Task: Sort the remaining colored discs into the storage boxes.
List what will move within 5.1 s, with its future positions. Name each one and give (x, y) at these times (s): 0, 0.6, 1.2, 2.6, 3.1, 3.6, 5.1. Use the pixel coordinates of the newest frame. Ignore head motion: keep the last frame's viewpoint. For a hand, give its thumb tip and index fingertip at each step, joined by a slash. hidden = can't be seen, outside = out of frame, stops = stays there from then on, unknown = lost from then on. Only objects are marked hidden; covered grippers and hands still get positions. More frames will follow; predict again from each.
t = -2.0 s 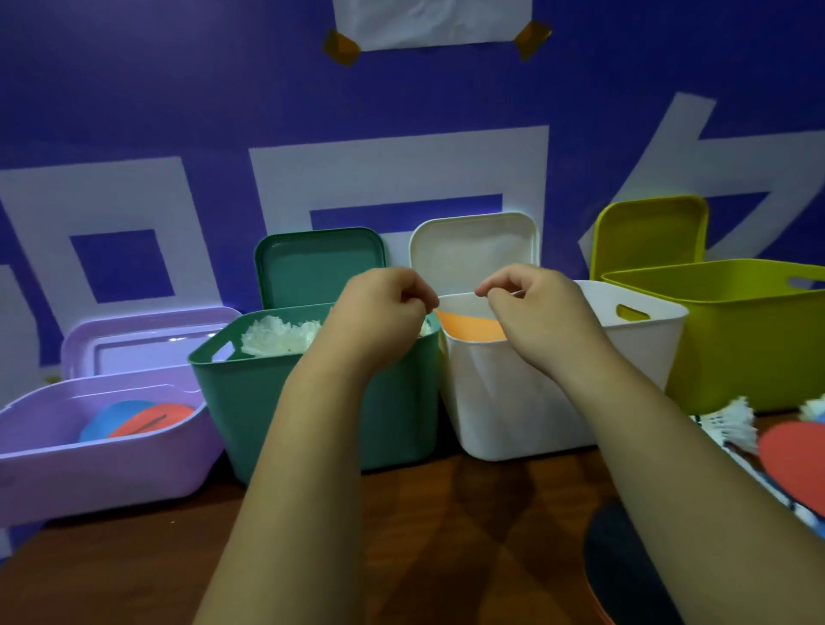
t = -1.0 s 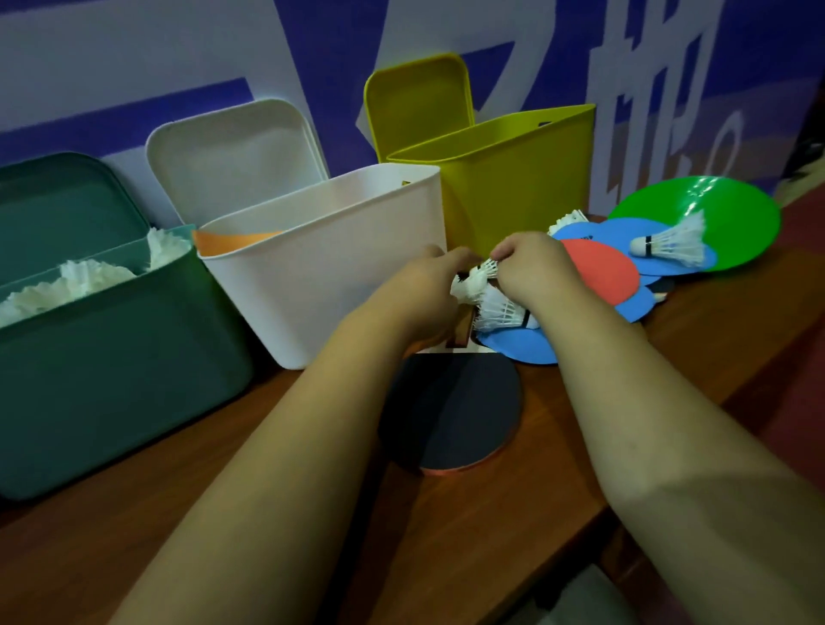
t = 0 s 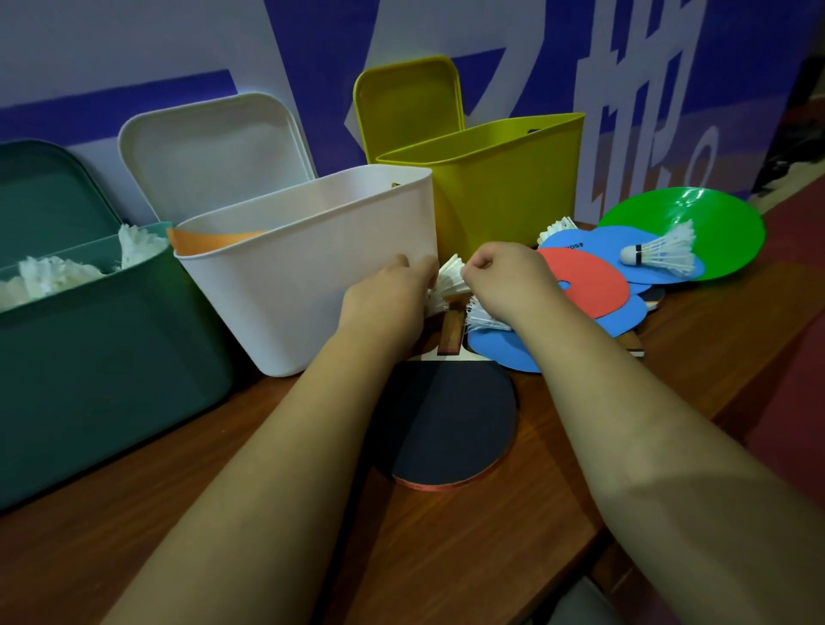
white shuttlecock: (434, 303) (354, 276) (33, 261) outside outside hidden hidden
white shuttlecock: (451, 277) (355, 192) outside hidden hidden hidden hidden
white shuttlecock: (483, 316) (483, 316) (483, 316) (483, 316) (483, 316) (483, 316) (515, 280)
left hand: (419, 307)/(428, 275) (341, 287)/(324, 272) outside outside outside outside (520, 278)/(499, 289)
right hand: (474, 270)/(466, 283) (437, 210)/(426, 222) (190, 188)/(174, 195) (68, 229)/(84, 251) (72, 238)/(82, 258) (101, 201)/(104, 227) (674, 262)/(702, 222)

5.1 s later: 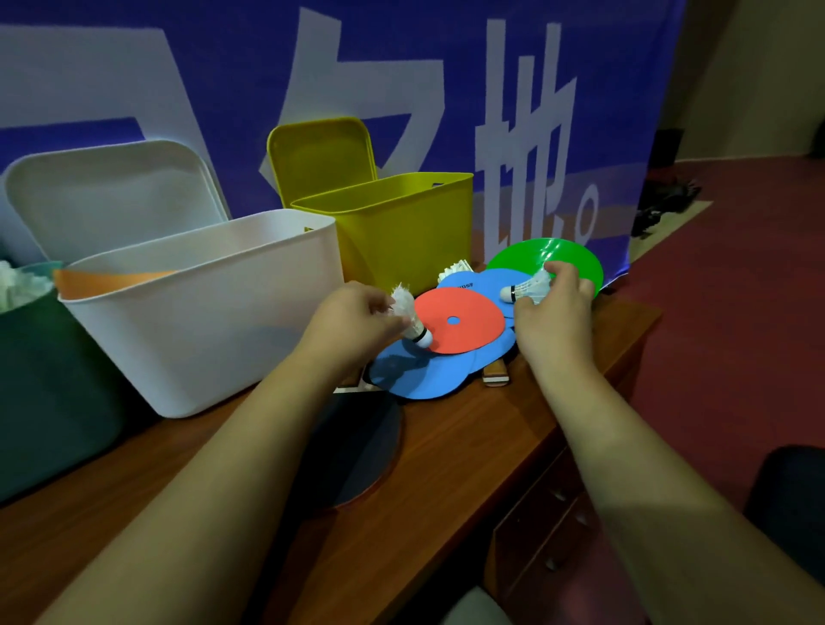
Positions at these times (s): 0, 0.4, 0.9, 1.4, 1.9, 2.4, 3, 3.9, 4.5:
white shuttlecock: (407, 317) (401, 310) (121, 224) outside outside hidden hidden hidden hidden
white shuttlecock: (528, 289) (510, 294) (222, 242) outside outside hidden hidden hidden hidden
red flat disc: (455, 321) (455, 321) (455, 321) (455, 321) (455, 321) (455, 321) (455, 321) (452, 321) (402, 281)
left hand: (405, 316)/(389, 325) (398, 306)/(386, 303) (109, 210)/(105, 210) outside outside outside (120, 290)/(161, 284) (428, 331)/(403, 311) (356, 268)/(364, 267)
right hand: (530, 301)/(548, 269) (524, 314)/(514, 294) (264, 257)/(237, 225) outside outside outside (262, 228)/(241, 228) (499, 314)/(493, 294) (454, 329)/(465, 308)

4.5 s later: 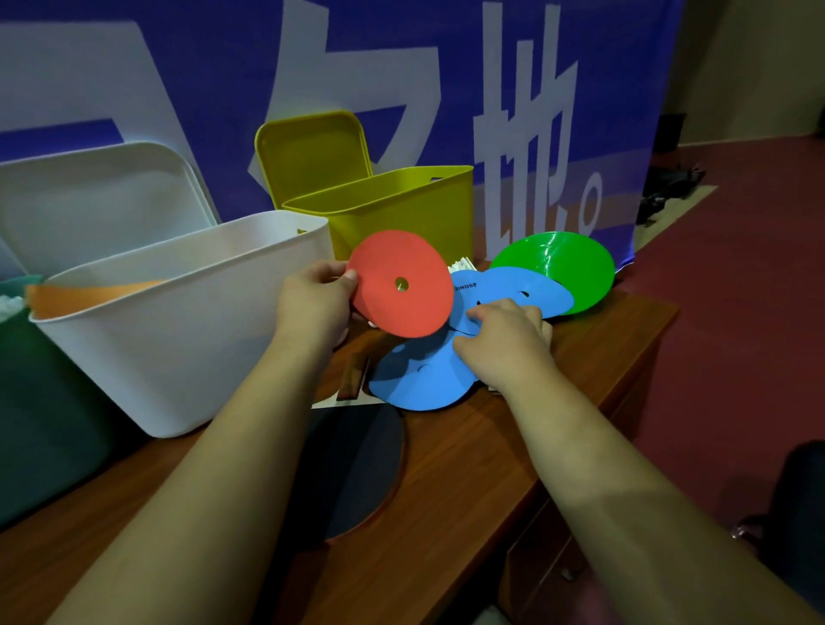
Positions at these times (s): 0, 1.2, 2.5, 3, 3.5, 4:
red flat disc: (401, 283) (376, 285) outside outside stops
blue flat disc: (421, 371) (421, 363) outside outside outside outside
left hand: (351, 273)/(360, 271) (330, 249)/(347, 250) unknown
right hand: (458, 333)/(468, 309) (442, 314)/(444, 316) outside outside outside outside

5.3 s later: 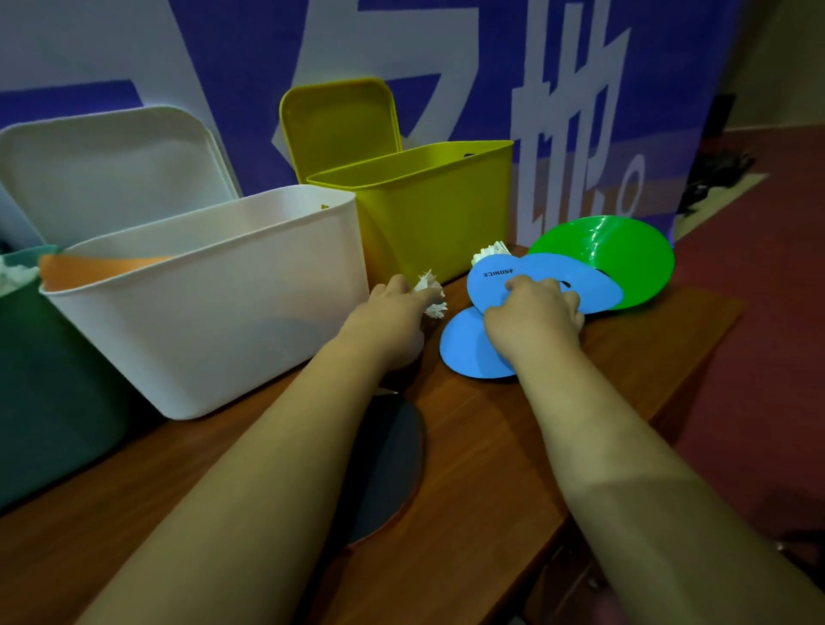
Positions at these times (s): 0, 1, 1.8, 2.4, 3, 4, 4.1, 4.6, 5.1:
blue flat disc: (476, 344) (489, 344) (348, 311) outside outside hidden hidden hidden hidden
blue flat disc: (498, 280) (482, 265) (400, 253) outside outside outside stops
left hand: (413, 327)/(441, 294) (477, 341)/(445, 341) (317, 249)/(320, 254) outside unknown
right hand: (501, 305)/(510, 286) (511, 243)/(498, 243) (442, 244)/(436, 237) outside outside outside outside outside (93, 262)/(53, 253)

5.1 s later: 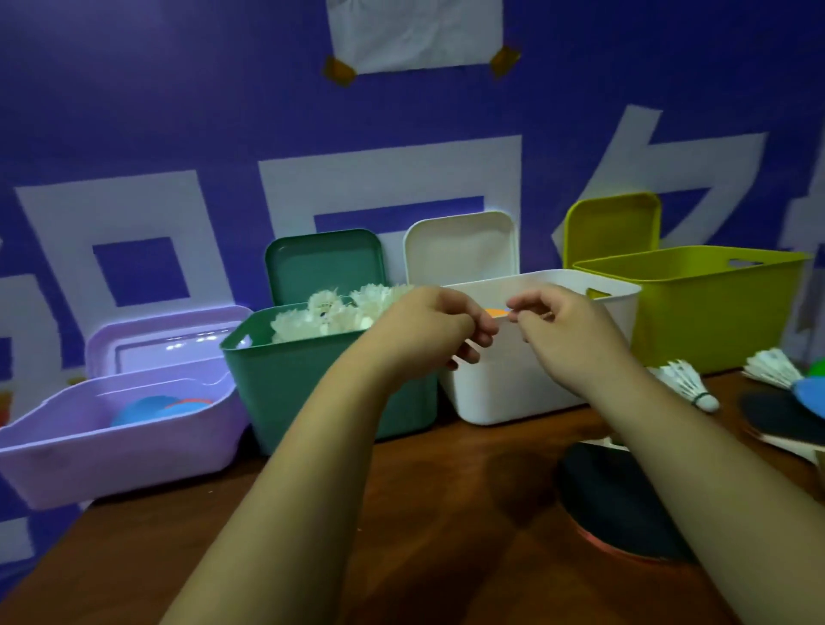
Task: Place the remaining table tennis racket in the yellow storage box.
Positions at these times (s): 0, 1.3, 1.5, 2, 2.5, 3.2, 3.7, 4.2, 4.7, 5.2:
blue flat disc: (812, 396) outside outside stops
black table tennis racket: (784, 420) (784, 420) (786, 428) (735, 404) (650, 346) (646, 299) (648, 260) (653, 245) (680, 246) hidden
black table tennis racket: (619, 496) (619, 496) (619, 496) (619, 496) (591, 498) (619, 491) (679, 388) (708, 348) (690, 356) (705, 344)
left hand: (455, 330)/(491, 335) (789, 428)/(768, 427) (788, 420)/(769, 416) (764, 355)/(740, 365) (690, 290)/(671, 305) (644, 246)/(637, 262) (639, 240)/(630, 252) (654, 233)/(643, 238) (697, 231)/(681, 232) (739, 278)/(728, 281)
right hand: (523, 310)/(506, 302) outside outside outside (673, 454)/(685, 442) (684, 402)/(678, 426) (738, 338)/(732, 342) (809, 315)/(812, 320) (794, 318)/(811, 319) (824, 310)/outside

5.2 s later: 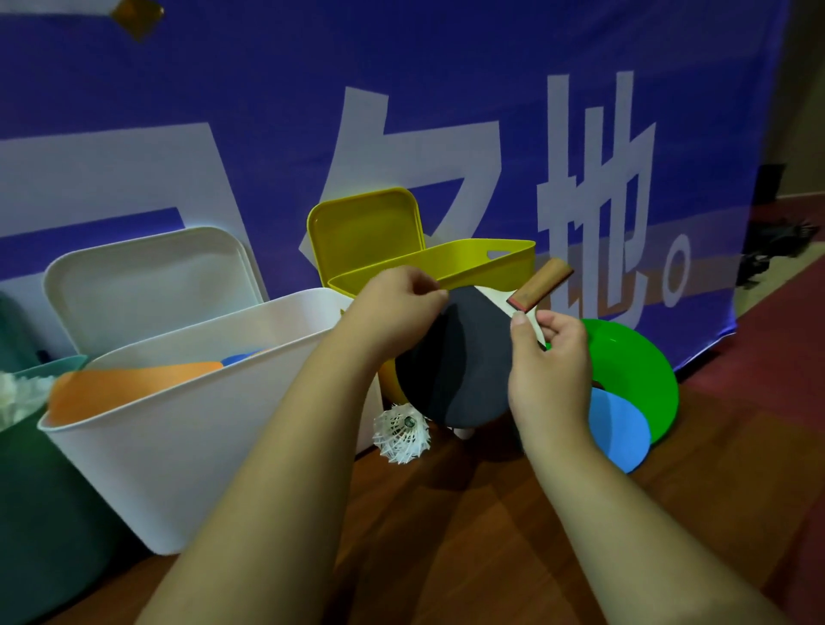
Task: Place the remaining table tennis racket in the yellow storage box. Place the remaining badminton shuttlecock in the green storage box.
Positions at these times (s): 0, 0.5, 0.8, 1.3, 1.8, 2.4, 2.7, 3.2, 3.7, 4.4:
white mesh shuttlecock: (401, 433) (401, 433) (401, 433) (401, 433) (401, 433) (410, 431) (321, 435) outside outside hidden
white feather shuttlecock: (440, 409) (440, 409) (440, 409) (440, 409) (440, 409) (440, 392) (389, 371) (14, 347) outside outside
black table tennis racket: (464, 350) (454, 302) (437, 234) hidden hidden hidden hidden hidden hidden hidden
left hand: (444, 287)/(442, 290) (390, 256)/(396, 267) (368, 301)/(389, 293) (363, 301)/(387, 289) (427, 317)/(447, 309) (396, 403)/(394, 406) (303, 407)/(303, 406) outside outside outside
right hand: (526, 312)/(537, 311) (509, 298)/(507, 286) (476, 222)/(476, 224) (456, 237)/(453, 251) (478, 358)/(469, 350) (448, 410)/(460, 393) (398, 392)/(410, 374) outside/(42, 347) outside outside

